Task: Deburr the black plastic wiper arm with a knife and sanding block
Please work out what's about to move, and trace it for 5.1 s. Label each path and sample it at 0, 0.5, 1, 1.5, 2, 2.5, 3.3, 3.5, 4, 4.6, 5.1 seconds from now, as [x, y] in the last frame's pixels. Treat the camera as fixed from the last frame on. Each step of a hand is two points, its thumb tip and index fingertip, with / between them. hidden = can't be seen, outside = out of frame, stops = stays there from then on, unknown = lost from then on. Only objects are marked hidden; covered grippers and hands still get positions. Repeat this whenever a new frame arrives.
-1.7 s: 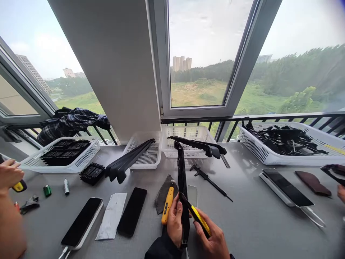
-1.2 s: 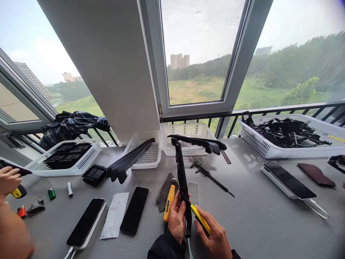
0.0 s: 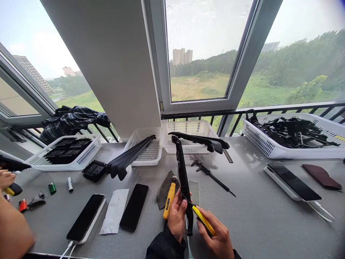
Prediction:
yellow and black utility knife: [203, 219] [202, 217] [203, 217] [206, 216] [205, 216] [203, 218] [205, 217] [205, 217] [206, 216] [205, 218] [208, 216]
right hand: [199, 221]/[194, 209] [199, 218]/[193, 207] [201, 219]/[195, 208] [203, 217]/[201, 207] [202, 217]/[198, 206] [200, 220]/[195, 208] [201, 219]/[197, 206] [201, 219]/[197, 207] [201, 217]/[198, 205] [202, 219]/[196, 208] [204, 216]/[200, 206]

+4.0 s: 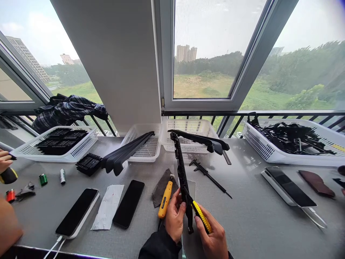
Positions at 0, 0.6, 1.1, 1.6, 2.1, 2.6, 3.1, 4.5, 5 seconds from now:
black plastic wiper arm: [183, 180] [181, 179] [180, 181] [182, 180] [182, 180] [183, 179] [185, 172] [192, 168] [179, 167]
yellow and black utility knife: [201, 217] [200, 218] [204, 216] [207, 213] [206, 208] [207, 206] [208, 203] [208, 194] [200, 204]
left hand: [185, 201]/[182, 188] [184, 201]/[181, 189] [178, 198]/[178, 188] [178, 198]/[179, 187] [178, 199]/[179, 188] [179, 199]/[179, 188] [177, 198]/[182, 194] [185, 205]/[185, 192] [177, 199]/[179, 189]
right hand: [197, 217]/[193, 205] [197, 220]/[192, 207] [200, 216]/[196, 205] [203, 214]/[198, 203] [203, 208]/[198, 200] [202, 209]/[198, 200] [204, 204]/[200, 195] [208, 199]/[206, 190] [202, 208]/[197, 202]

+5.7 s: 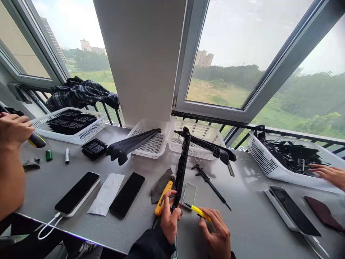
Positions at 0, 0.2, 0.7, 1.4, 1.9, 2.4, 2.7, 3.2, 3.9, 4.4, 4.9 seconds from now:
black plastic wiper arm: [181, 169] [182, 169] [182, 169] [183, 169] [183, 170] [182, 168] [181, 168] [182, 169] [185, 175] [176, 160] [173, 169]
yellow and black utility knife: [201, 213] [202, 213] [201, 215] [200, 214] [204, 210] [203, 212] [203, 213] [204, 211] [205, 192] [192, 173] [190, 178]
left hand: [180, 206]/[176, 195] [180, 206]/[176, 197] [181, 206]/[176, 195] [181, 206]/[177, 195] [181, 206]/[178, 196] [180, 204]/[176, 194] [180, 203]/[175, 191] [181, 205]/[179, 188] [184, 204]/[183, 192] [177, 173]/[176, 174] [178, 176]/[174, 173]
right hand: [203, 216]/[198, 211] [204, 216]/[199, 212] [204, 218]/[199, 214] [203, 217]/[198, 212] [204, 214]/[200, 208] [204, 215]/[200, 211] [205, 217]/[200, 212] [205, 214]/[200, 209] [206, 194]/[202, 190] [194, 175]/[191, 172] [192, 180]/[188, 177]

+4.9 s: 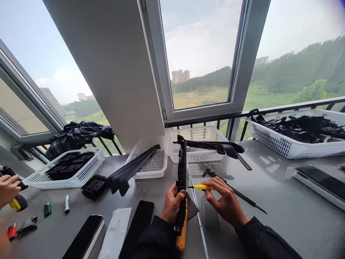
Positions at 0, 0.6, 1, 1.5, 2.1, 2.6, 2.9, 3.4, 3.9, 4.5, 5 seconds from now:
black plastic wiper arm: [182, 182] [180, 181] [181, 180] [182, 181] [177, 174] [176, 178] [175, 182] [154, 177] [159, 178] [161, 178] [162, 175]
yellow and black utility knife: [203, 187] [204, 185] [206, 186] [201, 190] [204, 187] [205, 185] [203, 188] [204, 187] [204, 187] [205, 186] [211, 187]
left hand: [188, 189]/[185, 188] [186, 188]/[184, 185] [184, 187]/[185, 187] [187, 188]/[187, 190] [185, 186]/[183, 182] [173, 180]/[179, 182] [170, 178]/[176, 184] [177, 180]/[175, 180] [178, 181]/[178, 181] [180, 183]/[180, 183] [178, 184]/[174, 177]
right hand: [207, 189]/[201, 187] [206, 188]/[201, 187] [207, 186]/[202, 185] [204, 190]/[198, 190] [205, 188]/[200, 186] [207, 187]/[201, 186] [206, 190]/[201, 188] [206, 189]/[201, 187] [206, 189]/[200, 187] [206, 188]/[201, 186] [210, 186]/[208, 188]

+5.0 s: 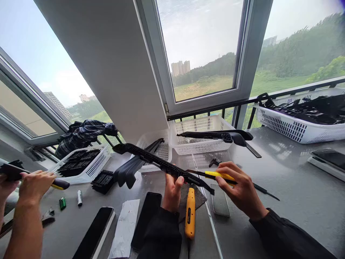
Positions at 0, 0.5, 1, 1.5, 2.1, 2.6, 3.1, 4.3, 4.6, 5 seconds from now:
black plastic wiper arm: [166, 167] [186, 178] [189, 186] [186, 189] [188, 190] [188, 192] [181, 193] [198, 193] [196, 194] [192, 196]
yellow and black utility knife: [218, 176] [214, 182] [220, 171] [216, 175] [218, 175] [217, 175] [217, 179] [213, 176] [214, 177] [221, 171]
left hand: [183, 175]/[179, 168] [183, 178]/[187, 168] [189, 185]/[189, 168] [183, 176]/[186, 168] [189, 179]/[188, 168] [189, 183]/[187, 167] [183, 186]/[191, 168] [198, 182]/[185, 164] [194, 181]/[184, 166] [194, 178]/[192, 176]
right hand: [216, 175]/[215, 178] [210, 182]/[212, 185] [216, 172]/[218, 173] [211, 176]/[210, 175] [213, 175]/[212, 175] [213, 175]/[212, 176] [213, 179]/[212, 181] [210, 177]/[207, 175] [210, 178]/[209, 179] [217, 172]/[216, 172]

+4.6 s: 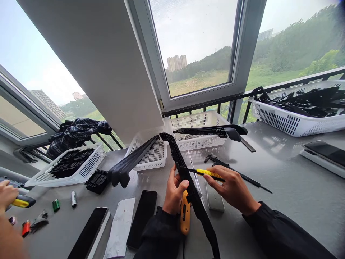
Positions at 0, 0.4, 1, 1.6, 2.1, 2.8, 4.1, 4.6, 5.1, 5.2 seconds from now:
black plastic wiper arm: [191, 191] [186, 194] [186, 197] [189, 198] [192, 199] [183, 203] [187, 207] stops
yellow and black utility knife: [209, 173] [216, 167] [221, 161] [211, 170] [214, 168] [217, 169] [200, 180] [202, 181] [209, 178] [209, 178]
left hand: [188, 178]/[180, 164] [189, 176]/[187, 173] [191, 183]/[190, 178] [194, 180]/[191, 172] [197, 183]/[195, 174] [179, 174]/[185, 170] [184, 174]/[184, 174] [186, 177]/[186, 176] [189, 179]/[190, 176] [190, 180]/[191, 176]
right hand: [205, 174]/[204, 175] [212, 168]/[211, 168] [217, 163]/[217, 162] [207, 170]/[205, 171] [210, 170]/[208, 169] [212, 169]/[211, 169] [206, 185]/[190, 171] [207, 185]/[190, 171] [210, 180]/[195, 166] [210, 180]/[195, 166]

